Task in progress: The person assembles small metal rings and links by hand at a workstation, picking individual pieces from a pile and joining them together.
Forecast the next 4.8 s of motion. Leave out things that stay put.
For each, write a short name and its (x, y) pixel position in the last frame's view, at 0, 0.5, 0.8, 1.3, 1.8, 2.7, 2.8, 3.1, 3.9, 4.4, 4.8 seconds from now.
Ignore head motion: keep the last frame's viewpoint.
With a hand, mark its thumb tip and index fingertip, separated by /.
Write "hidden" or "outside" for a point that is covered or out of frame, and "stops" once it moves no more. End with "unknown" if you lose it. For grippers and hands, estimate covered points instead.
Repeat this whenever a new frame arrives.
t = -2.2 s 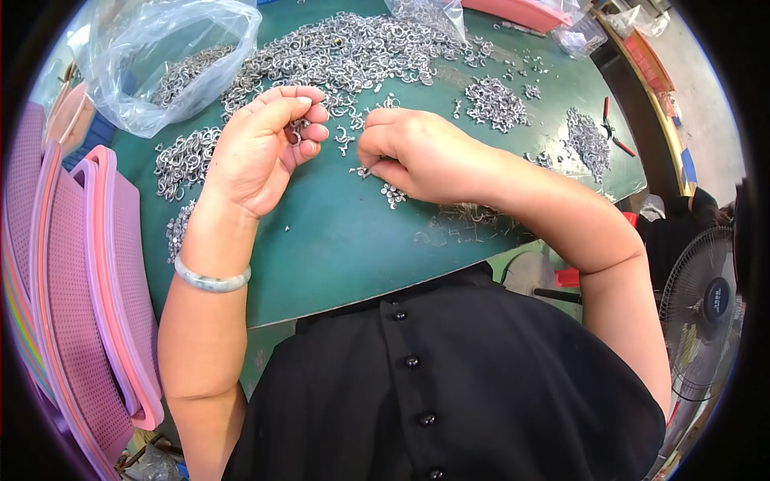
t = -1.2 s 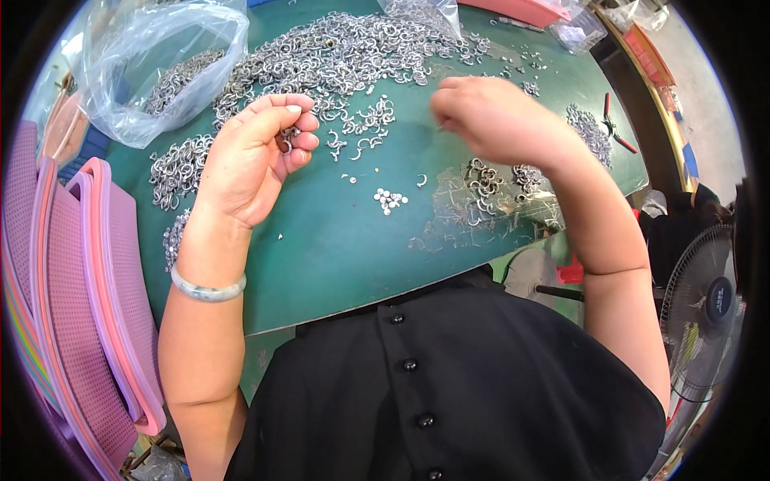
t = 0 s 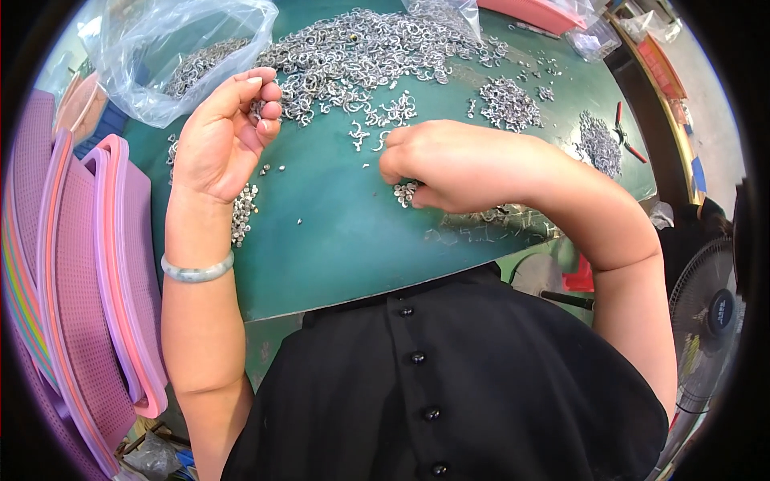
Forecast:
handful of silver open rings: (256, 112) (256, 109) (236, 103) (239, 109) (257, 132) (241, 128) (249, 125) (263, 146) hidden hidden hidden
cluster of small round metal discs: (405, 194) (334, 206) (287, 216) hidden hidden hidden hidden hidden hidden hidden hidden
left hand: (250, 79)/(268, 75) (247, 78)/(268, 72) (228, 76)/(247, 68) (230, 82)/(247, 74) (266, 93)/(274, 88) (243, 95)/(255, 89) (254, 90)/(265, 87) (282, 106)/(296, 107) (344, 144)/(358, 144) (355, 177)/(373, 165) (355, 177)/(369, 170)
right hand: (420, 198)/(407, 183) (349, 234)/(346, 230) (335, 219)/(338, 216) (301, 220)/(299, 212) (365, 111)/(347, 103) (349, 122)/(320, 108) (373, 113)/(345, 101) (409, 119)/(381, 106) (461, 176)/(458, 170) (438, 153)/(420, 147) (448, 160)/(446, 158)

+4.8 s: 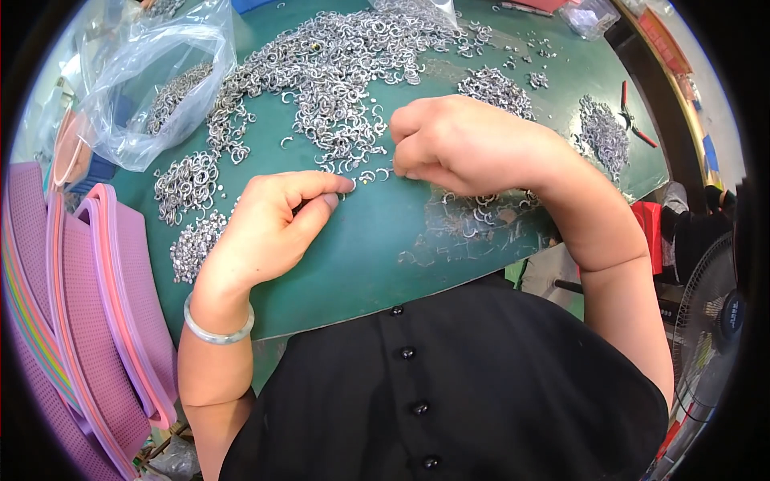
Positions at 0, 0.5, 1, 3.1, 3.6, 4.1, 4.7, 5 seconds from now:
left hand: (325, 200)/(341, 189) (347, 205)/(365, 184) (368, 211)/(387, 191) (341, 188)/(363, 174) (339, 189)/(362, 173) (335, 183)/(355, 167) (311, 171)/(329, 154) (317, 178)/(337, 161)
right hand: (422, 172)/(420, 170) (423, 143)/(414, 140) (415, 145)/(393, 136) (414, 130)/(404, 129) (428, 193)/(419, 163) (412, 164)/(406, 145) (447, 133)/(446, 127) (431, 152)/(427, 140)

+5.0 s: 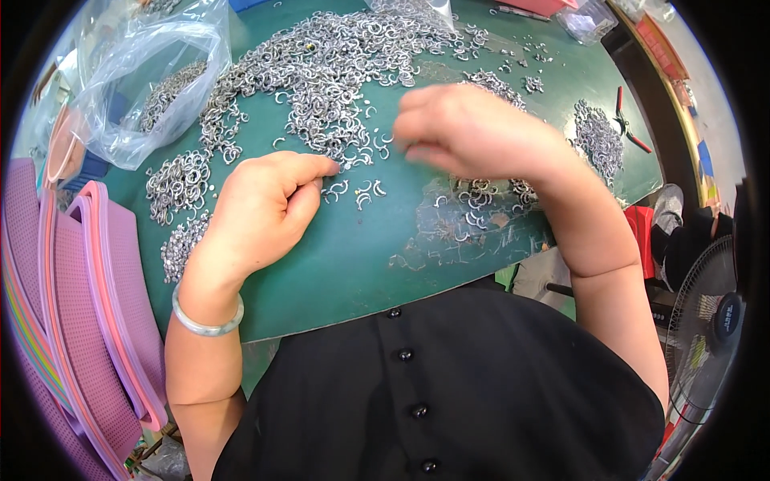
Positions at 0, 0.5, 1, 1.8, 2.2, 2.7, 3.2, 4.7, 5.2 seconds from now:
handful of silver open rings: hidden hidden hidden (308, 187) (323, 186) (322, 185) (310, 183) (302, 170) (314, 175)
left hand: (309, 180)/(329, 163) (314, 184)/(334, 166) (315, 181)/(333, 167) (339, 179)/(351, 171) (365, 177)/(367, 174) (368, 177)/(374, 177) (351, 169)/(360, 164) (294, 131)/(326, 136) (294, 125)/(339, 144)
right hand: (424, 155)/(421, 143) (412, 156)/(403, 156) (438, 143)/(433, 142) (406, 158)/(406, 153) (393, 167)/(393, 163) (398, 177)/(398, 174) (419, 170)/(405, 160) (382, 178)/(388, 169) (368, 176)/(368, 170)

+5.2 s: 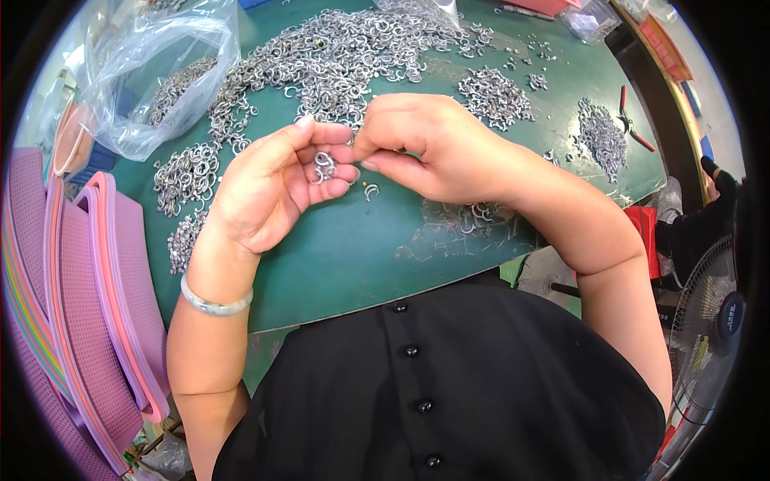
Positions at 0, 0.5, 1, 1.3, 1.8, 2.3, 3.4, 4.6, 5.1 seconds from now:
handful of silver open rings: (322, 166) (313, 163) (312, 163) (312, 164) (313, 166) (313, 167) (294, 155) (299, 162) (288, 165)
silver C-shaped metal link: (371, 191) (371, 191) (371, 191) (371, 191) (380, 202) stops
left hand: (304, 117)/(347, 137) (301, 120)/(338, 130) (304, 120)/(338, 131) (305, 123)/(339, 130) (311, 127)/(338, 134) (312, 129)/(337, 136) (284, 116)/(317, 126) (294, 128)/(318, 133) (292, 124)/(313, 130)
right hand: (376, 167)/(376, 162) (389, 190)/(387, 182) (388, 184)/(384, 179) (400, 182)/(394, 177) (399, 190)/(390, 182) (403, 192)/(398, 181) (376, 184)/(370, 174) outside outside

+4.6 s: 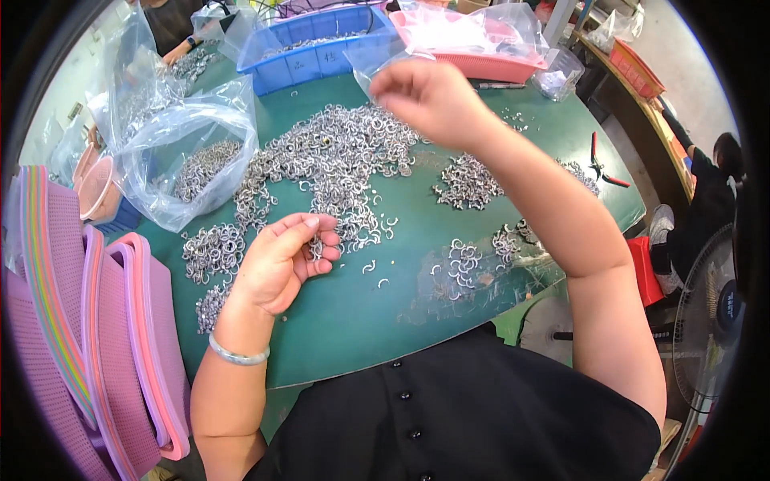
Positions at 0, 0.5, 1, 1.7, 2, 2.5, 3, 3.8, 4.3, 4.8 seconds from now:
handful of silver open rings: (315, 247) (306, 249) (308, 251) (311, 253) (325, 260) (326, 260) (314, 248) (305, 248) (308, 250) (310, 252)
silver C-shaped metal link: (384, 283) (384, 283) (384, 283) (384, 283) (384, 283) (381, 281) (419, 289) stops
silver C-shaped metal link: (368, 266) (368, 266) (369, 266) (363, 267) (352, 252) hidden hidden hidden hidden hidden
left hand: (310, 219)/(330, 222) (309, 216)/(326, 220) (317, 217)/(333, 224) (320, 221)/(336, 226) (327, 225)/(346, 237) (327, 225)/(342, 244) (313, 216)/(327, 233) stops
right hand: (379, 103)/(372, 96) (370, 69)/(364, 67) (383, 259)/(377, 254) (375, 263)/(377, 256) (362, 251)/(360, 246) (398, 280)/(391, 274) (424, 275)/(423, 268) (391, 246)/(373, 248) (394, 259)/(387, 255) (397, 262)/(397, 258)

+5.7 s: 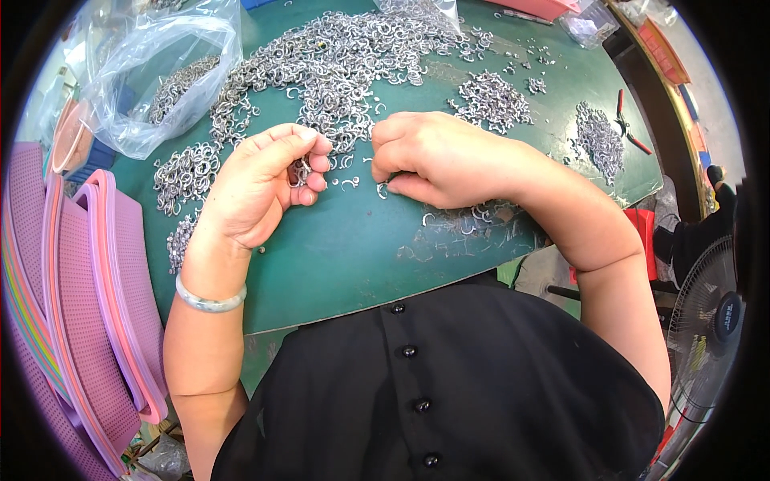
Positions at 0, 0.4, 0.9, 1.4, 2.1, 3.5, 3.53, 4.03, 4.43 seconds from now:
handful of silver open rings: (300, 172) (308, 177) (322, 172) (309, 167) (315, 171) (307, 169) stops
silver C-shaped metal link: hidden hidden (395, 158) (394, 160) (394, 161) (414, 188) stops
left hand: (310, 131)/(321, 146) (316, 136)/(329, 153) (311, 125)/(347, 144) (307, 127)/(335, 139) stops
right hand: (397, 183)/(395, 178) (390, 185)/(391, 177) (388, 129)/(379, 122) (406, 152)/(398, 144) (407, 154)/(401, 146) (419, 173)/(420, 162) (422, 174)/(424, 164) (416, 156)/(402, 152) (415, 154)/(410, 148)

